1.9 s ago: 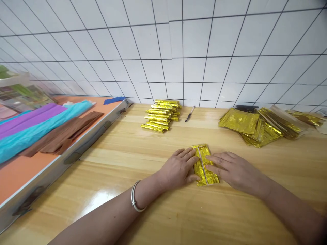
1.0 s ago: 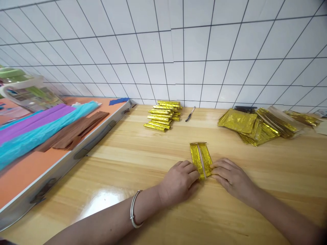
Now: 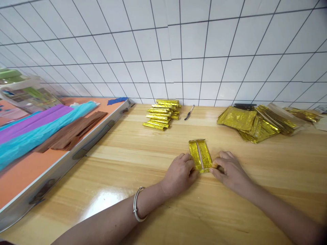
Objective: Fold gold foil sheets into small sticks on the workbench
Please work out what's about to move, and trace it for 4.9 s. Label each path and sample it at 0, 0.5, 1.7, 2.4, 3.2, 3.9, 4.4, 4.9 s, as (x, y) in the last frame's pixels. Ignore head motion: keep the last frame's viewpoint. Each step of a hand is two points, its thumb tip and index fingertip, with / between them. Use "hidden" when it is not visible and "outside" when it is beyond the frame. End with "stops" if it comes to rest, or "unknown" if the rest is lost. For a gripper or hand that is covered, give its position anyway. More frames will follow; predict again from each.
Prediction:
folded gold foil sheet: (200, 156) (200, 156) (192, 159) (194, 161) (193, 157) stops
left hand: (197, 170)/(193, 173) (198, 172)/(199, 172) (201, 196)/(211, 192) (179, 159)/(183, 158) (179, 163)/(182, 158) (179, 164)/(183, 157) (178, 164)/(183, 156) (181, 182)/(184, 157)
right hand: (212, 168)/(215, 171) (211, 168)/(216, 170) (215, 175)/(207, 164) (213, 171)/(206, 164) (209, 161)/(204, 144) (211, 163)/(205, 152) (212, 165)/(205, 151) (208, 171)/(204, 153)

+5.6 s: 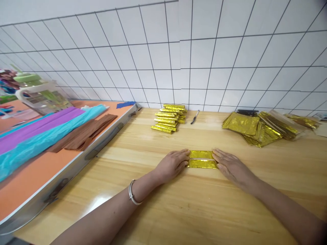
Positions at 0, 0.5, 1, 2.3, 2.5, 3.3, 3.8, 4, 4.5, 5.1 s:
left hand: (187, 164)/(192, 159) (188, 167)/(190, 160) (189, 167)/(189, 165) stops
right hand: (218, 167)/(212, 155) (219, 168)/(212, 154) (219, 168)/(216, 166) (222, 169)/(215, 166) (222, 169)/(216, 165) (220, 168)/(218, 168) stops

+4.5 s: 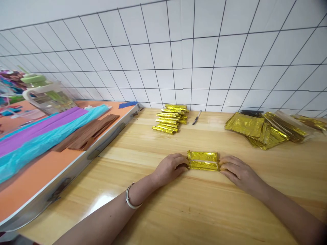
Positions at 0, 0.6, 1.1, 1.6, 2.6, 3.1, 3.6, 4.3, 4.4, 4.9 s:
left hand: (187, 167)/(190, 166) (187, 166)/(189, 167) (187, 163)/(188, 166) (187, 163)/(187, 165) (188, 166)/(193, 169) (193, 177)/(197, 173) (192, 177)/(198, 172) (195, 181)/(197, 177) (195, 180)/(197, 177) (189, 178)/(199, 170)
right hand: (224, 171)/(220, 171) (222, 170)/(220, 170) (221, 167)/(222, 169) (221, 166)/(222, 168) (220, 167)/(221, 168) (221, 167)/(218, 168) (223, 170)/(218, 170) (223, 178)/(208, 167) (222, 177)/(207, 167) (230, 177)/(215, 168)

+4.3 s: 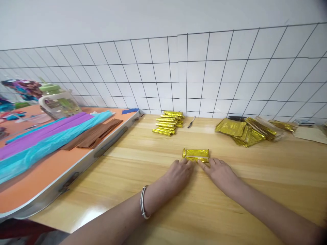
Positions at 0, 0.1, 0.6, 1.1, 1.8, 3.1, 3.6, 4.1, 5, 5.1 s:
left hand: (189, 172)/(191, 170) (189, 171)/(191, 169) (184, 170)/(192, 163) (187, 166)/(188, 166) (184, 163)/(190, 162) (187, 167)/(189, 168) (187, 167)/(188, 168) (187, 166)/(188, 168) (211, 169)/(211, 171) (211, 169)/(210, 171)
right hand: (212, 170)/(200, 161) (211, 169)/(199, 161) (218, 168)/(206, 162) (217, 168)/(207, 164) (215, 167)/(213, 161) (215, 169)/(212, 172) stops

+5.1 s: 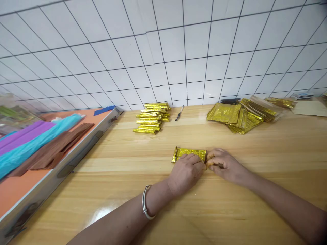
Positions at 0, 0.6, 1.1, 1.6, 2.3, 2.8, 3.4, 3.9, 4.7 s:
left hand: (204, 169)/(204, 170) (201, 168)/(201, 170) (201, 166)/(202, 169) (201, 164)/(202, 165) (201, 163)/(201, 163) (201, 163)/(203, 164) (198, 160)/(201, 160) (166, 162)/(169, 158) (174, 167)/(172, 166)
right hand: (212, 166)/(208, 169) (207, 166)/(210, 164) (208, 166)/(208, 161) stops

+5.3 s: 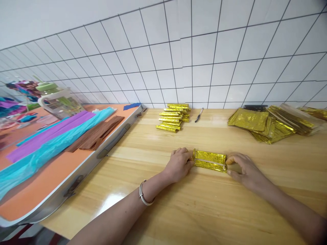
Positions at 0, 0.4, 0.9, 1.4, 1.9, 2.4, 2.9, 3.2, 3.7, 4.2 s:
left hand: (193, 162)/(191, 164) (192, 161)/(190, 162) (192, 161)/(191, 160) (196, 168)/(204, 170) (202, 171)/(205, 171) (201, 178)/(209, 171) (204, 178)/(213, 171) (205, 178)/(213, 172) (201, 177)/(210, 171) (201, 173)/(204, 172)
right hand: (230, 170)/(228, 165) (229, 170)/(227, 165) (229, 170)/(227, 165) (229, 170)/(226, 164) (229, 170)/(227, 164) (230, 170)/(227, 162) (232, 171)/(220, 161) (232, 170)/(219, 162) (233, 175)/(215, 171) (228, 176)/(214, 173)

